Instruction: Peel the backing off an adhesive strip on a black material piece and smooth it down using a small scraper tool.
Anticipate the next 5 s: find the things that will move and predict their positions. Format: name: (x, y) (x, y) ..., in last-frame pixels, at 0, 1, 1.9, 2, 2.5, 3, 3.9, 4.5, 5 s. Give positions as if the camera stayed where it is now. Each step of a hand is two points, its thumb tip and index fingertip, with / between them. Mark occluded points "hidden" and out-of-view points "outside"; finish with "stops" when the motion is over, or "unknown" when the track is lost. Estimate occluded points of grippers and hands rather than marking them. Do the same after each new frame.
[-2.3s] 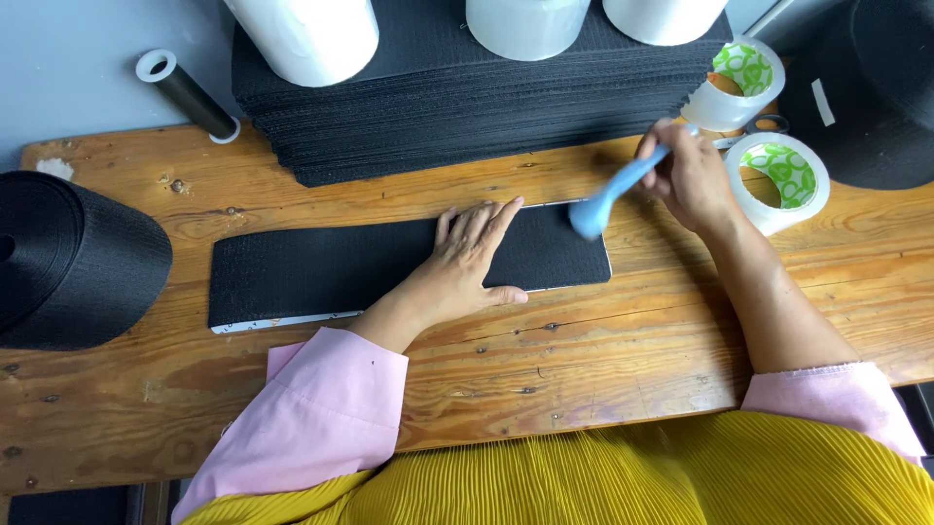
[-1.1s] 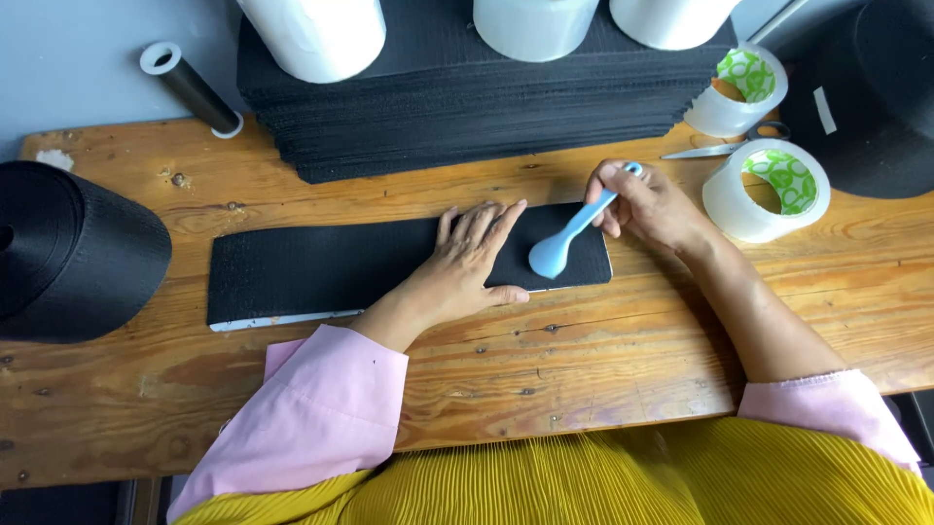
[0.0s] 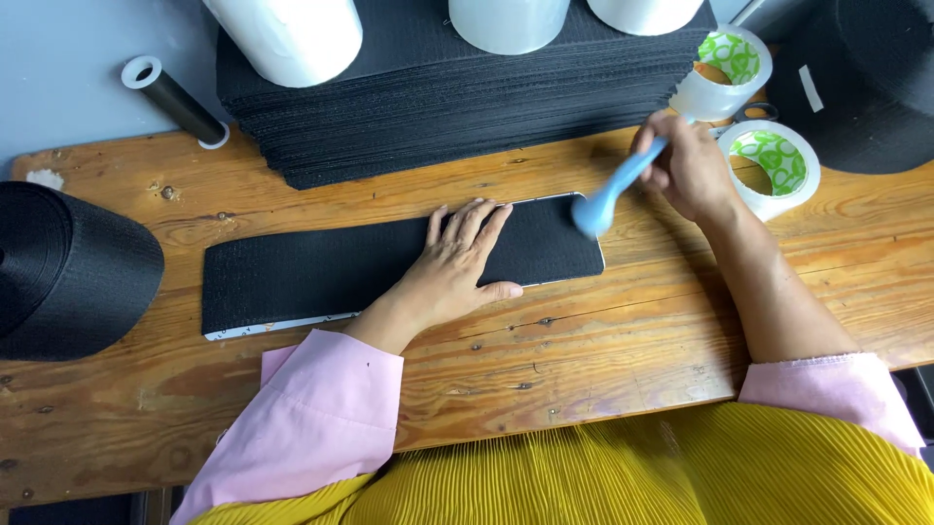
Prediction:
light blue plastic brush: (626, 175) (624, 179) (616, 155) (611, 185) (592, 212) (583, 225) (585, 210) (623, 178) (621, 191)
right hand: (652, 117)/(634, 146) (648, 128)/(628, 154) (654, 109)/(631, 129) (634, 133)/(616, 158) (608, 156)/(594, 185) (592, 171)/(578, 198) (604, 157)/(590, 180) (648, 119)/(630, 145) (635, 132)/(623, 160)

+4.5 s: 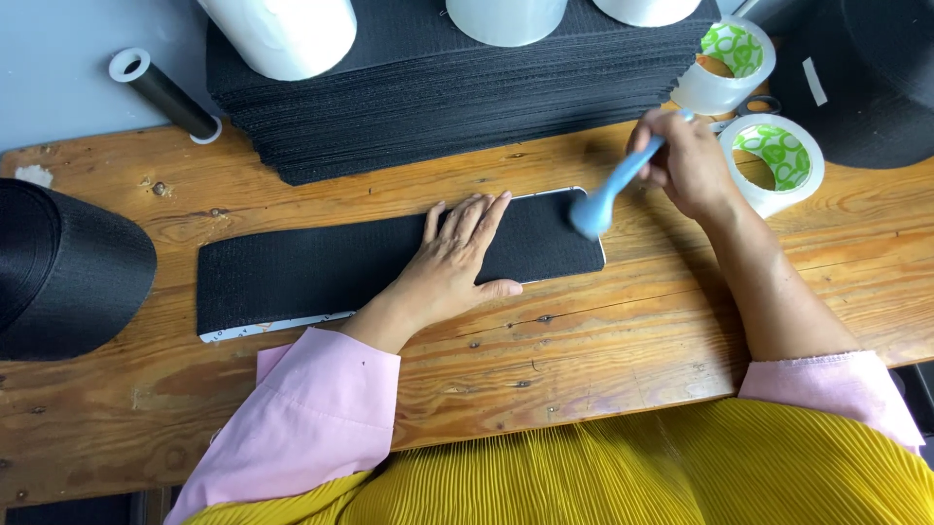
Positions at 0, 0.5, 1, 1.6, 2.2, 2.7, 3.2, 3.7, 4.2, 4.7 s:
light blue plastic brush: (625, 174) (623, 187) (615, 179) (626, 178) (614, 203) (620, 156) (585, 197) (586, 188) (582, 200) (662, 190)
right hand: (651, 113)/(632, 140) (637, 127)/(625, 156) (638, 123)/(618, 151) (646, 116)/(628, 147) (620, 141)/(610, 176) (657, 101)/(632, 127) (606, 143)/(589, 170) (612, 136)/(592, 158) (606, 149)/(591, 174) (660, 113)/(661, 162)

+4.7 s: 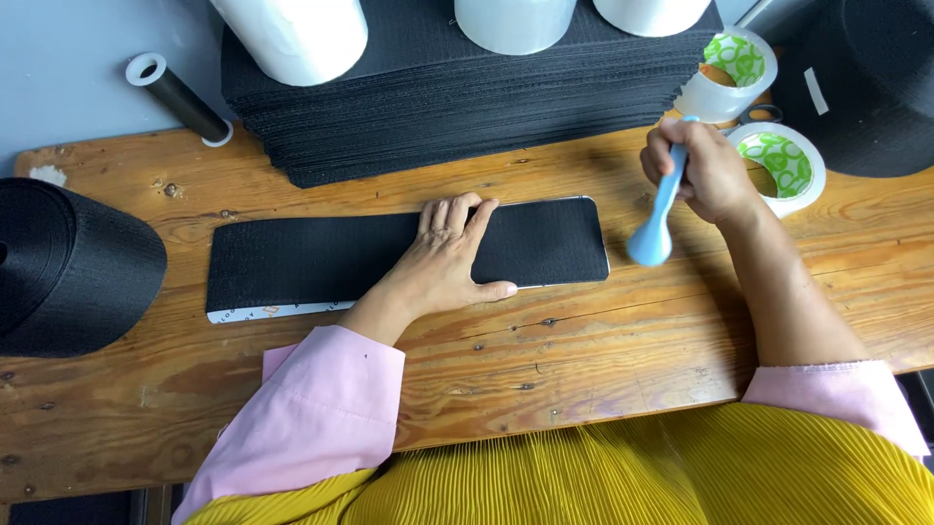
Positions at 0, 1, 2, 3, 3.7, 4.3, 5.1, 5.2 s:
light blue plastic brush: (665, 195) (606, 226) (641, 185) (660, 148) (611, 188) (612, 186) (611, 184) (608, 204)
left hand: (510, 293)/(495, 203) (506, 294)/(496, 201) (519, 286)/(518, 215) stops
right hand: (664, 120)/(665, 168) (576, 288)/(578, 193) (650, 143)/(631, 180) (659, 123)/(640, 142) (576, 217)/(583, 191) (579, 216)/(586, 190) (627, 133)/(610, 166) (611, 155)/(602, 188)

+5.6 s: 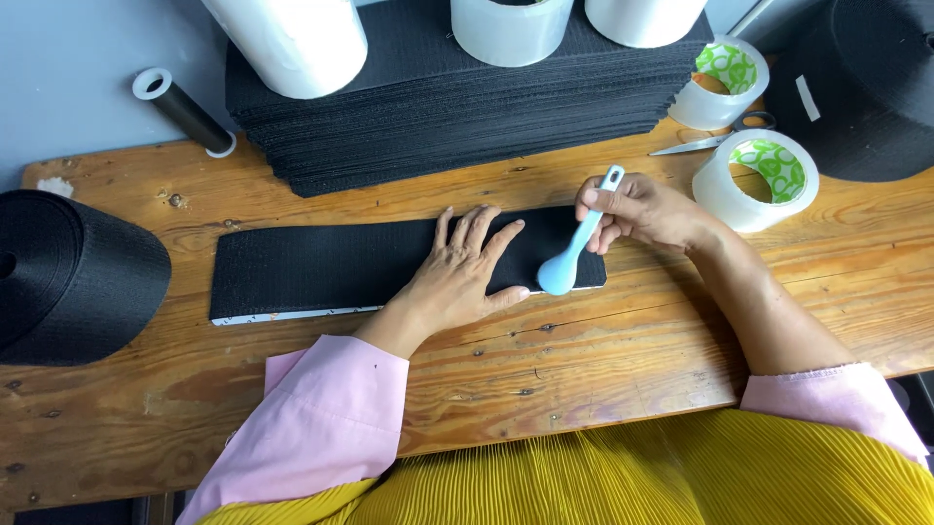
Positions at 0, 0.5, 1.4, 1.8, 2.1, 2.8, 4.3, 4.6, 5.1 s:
light blue plastic brush: (584, 233) (575, 225) (578, 181) (588, 167) (593, 186) (606, 207) (571, 191) (574, 234) (575, 171)
black strip with white backing: (409, 264) (407, 265) (408, 266) (409, 267) (410, 268) (412, 266) (423, 264) (429, 266) (432, 266)
left hand: (522, 294)/(518, 226) (524, 295)/(515, 211) (527, 301)/(511, 201) (528, 302)/(511, 202) (529, 300)/(513, 202) (524, 301)/(519, 219) (506, 301)/(510, 228) (516, 299)/(510, 199) (525, 303)/(509, 188)
right hand: (583, 194)/(576, 215) (588, 197)/(573, 208) (603, 151)/(586, 163) (616, 145)/(599, 149) (615, 152)/(604, 161) (617, 159)/(609, 182) (597, 160)/(574, 168) (589, 196)/(572, 210) (604, 152)/(587, 154)

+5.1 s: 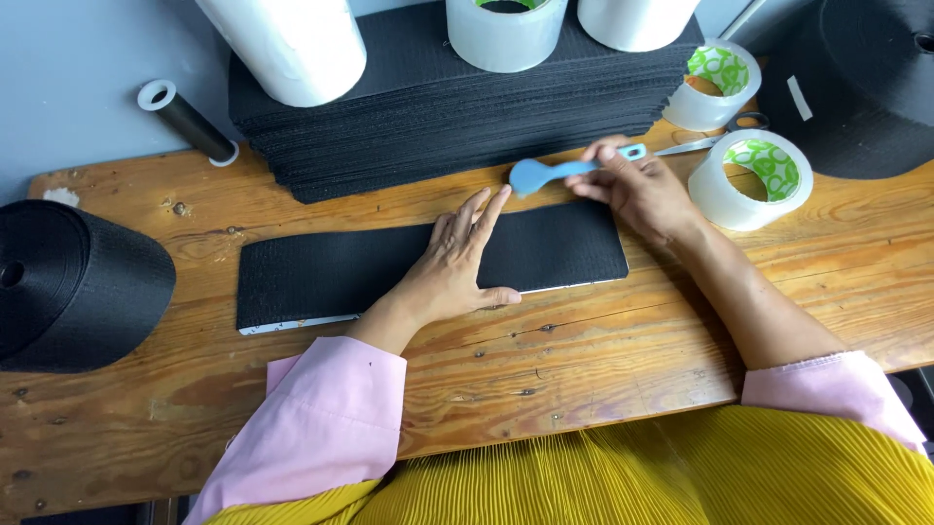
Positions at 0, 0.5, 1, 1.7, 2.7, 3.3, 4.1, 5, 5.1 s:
light blue plastic brush: (572, 169) (563, 214) (578, 199) (596, 207) (606, 154) (632, 196) (571, 221) (573, 193) (589, 173)
left hand: (525, 301)/(506, 187) (526, 302)/(506, 185) (524, 302)/(505, 190) (521, 302)/(509, 199) (519, 300)/(513, 222) (520, 300)/(514, 222) (519, 301)/(514, 221) (519, 302)/(506, 200) (519, 302)/(506, 199)
right hand: (600, 150)/(583, 153) (586, 180)/(571, 190) (594, 163)/(581, 180) (616, 159)/(604, 182) (639, 130)/(622, 143) (641, 142)/(632, 173) (586, 180)/(576, 200) (597, 165)/(582, 178) (619, 146)/(601, 160)

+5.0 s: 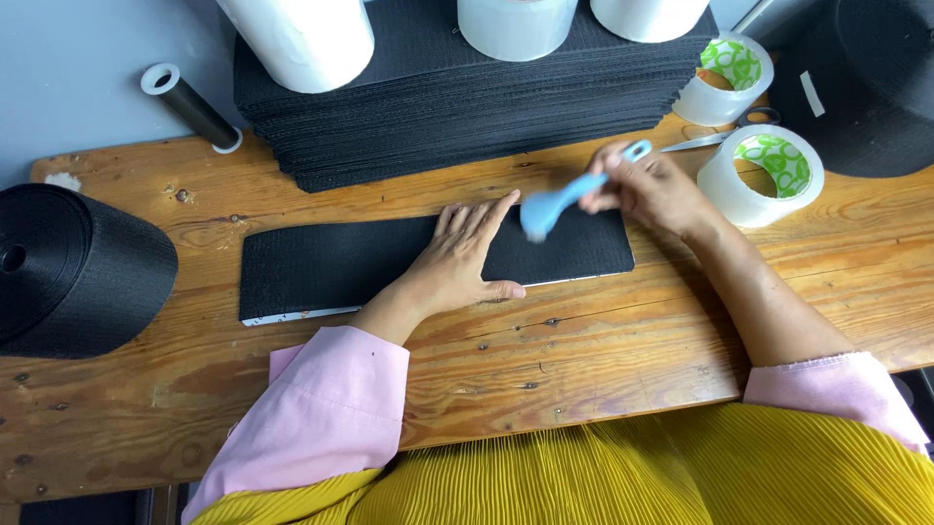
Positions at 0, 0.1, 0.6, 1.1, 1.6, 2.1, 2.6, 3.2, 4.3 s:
light blue plastic brush: (581, 188) (597, 167) (591, 208) (578, 191) (578, 191) (592, 191) (557, 218) (585, 162) (620, 133)
black strip with white backing: (435, 260) (435, 260) (435, 259) (436, 259) (440, 258) (453, 263) (453, 264) (454, 262) (462, 261)
left hand: (525, 296)/(514, 193) (525, 296)/(514, 192) (525, 297)/(512, 193) (526, 297)/(513, 191) (465, 302)/(469, 213) (478, 302)/(481, 227) (476, 302)/(479, 233) (479, 301)/(482, 232) (483, 301)/(488, 231)
right hand: (606, 159)/(591, 173) (629, 141)/(611, 155) (613, 164)/(599, 186) (603, 160)/(588, 178) (601, 160)/(587, 180) (616, 154)/(601, 174) (578, 191)/(567, 199) (615, 143)/(595, 150) (664, 117)/(643, 121)

